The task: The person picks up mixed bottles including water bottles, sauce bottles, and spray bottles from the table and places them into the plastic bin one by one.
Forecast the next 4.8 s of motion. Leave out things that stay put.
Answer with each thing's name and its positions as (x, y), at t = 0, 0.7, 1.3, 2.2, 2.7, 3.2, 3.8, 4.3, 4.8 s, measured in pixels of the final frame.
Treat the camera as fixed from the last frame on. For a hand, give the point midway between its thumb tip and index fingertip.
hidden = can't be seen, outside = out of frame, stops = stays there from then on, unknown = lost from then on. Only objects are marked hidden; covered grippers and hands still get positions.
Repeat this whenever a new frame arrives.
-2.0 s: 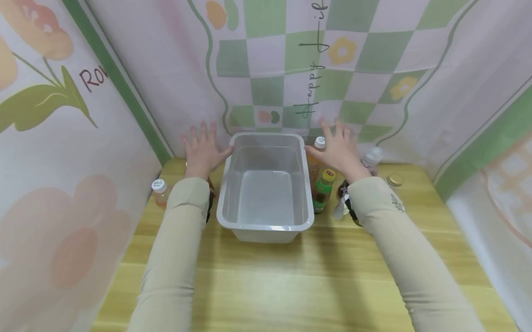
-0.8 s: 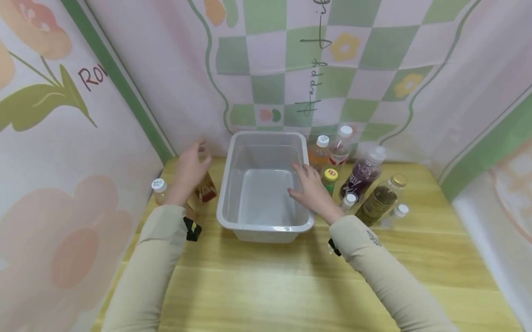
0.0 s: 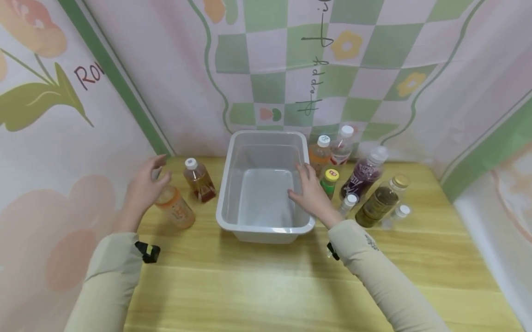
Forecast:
orange drink bottle with white cap: (175, 206) (175, 206) (175, 206) (167, 196) (170, 178) (206, 155) (251, 151) (260, 162) (257, 168)
left hand: (179, 163) (168, 179) (170, 180) (146, 165) (146, 134) (186, 105) (260, 106) (275, 127) (264, 136)

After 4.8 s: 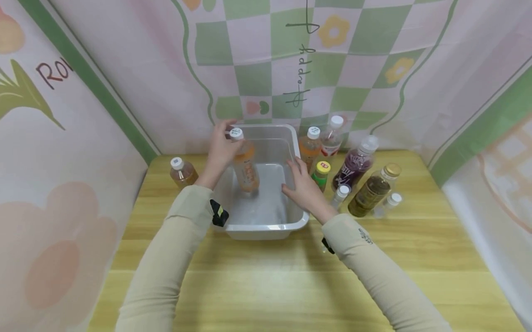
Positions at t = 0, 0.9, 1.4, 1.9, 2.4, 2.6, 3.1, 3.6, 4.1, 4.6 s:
left hand: (252, 131) (243, 140) (242, 134) (237, 135) (232, 136) (231, 138) (220, 140) (197, 146) (185, 151) (184, 154)

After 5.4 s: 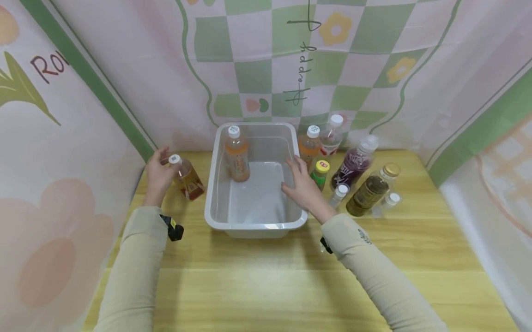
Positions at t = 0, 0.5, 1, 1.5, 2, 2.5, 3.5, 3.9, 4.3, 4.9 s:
amber tea bottle with red label: (187, 179) (189, 180) (187, 179) (185, 165) (189, 151) (211, 141) (245, 165) (248, 173) (241, 174) (237, 179)
left hand: (184, 155) (184, 157) (180, 153) (177, 136) (179, 115) (202, 100) (253, 133) (255, 145) (250, 150) (244, 155)

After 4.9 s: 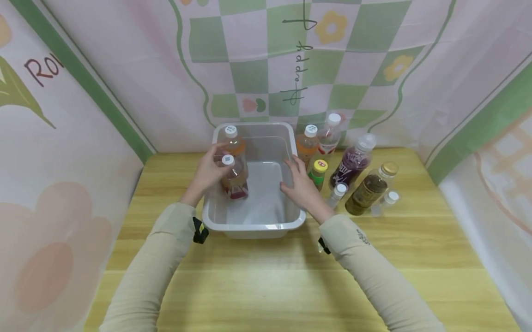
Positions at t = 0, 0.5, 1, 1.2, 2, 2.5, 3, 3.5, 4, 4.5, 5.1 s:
left hand: (241, 155) (240, 157) (239, 157) (240, 157) (240, 158) (237, 161) (232, 164) stops

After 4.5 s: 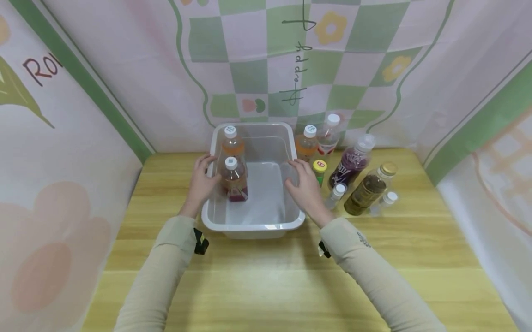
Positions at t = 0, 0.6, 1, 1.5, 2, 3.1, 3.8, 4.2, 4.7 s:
olive-colored bottle with gold cap: (368, 191) (368, 191) (368, 191) (368, 191) (368, 191) (368, 193) (370, 188) (387, 175) (396, 160)
right hand: (299, 169) (299, 169) (319, 158) (375, 146) (393, 160) (395, 172) (407, 160) (431, 140) (451, 118)

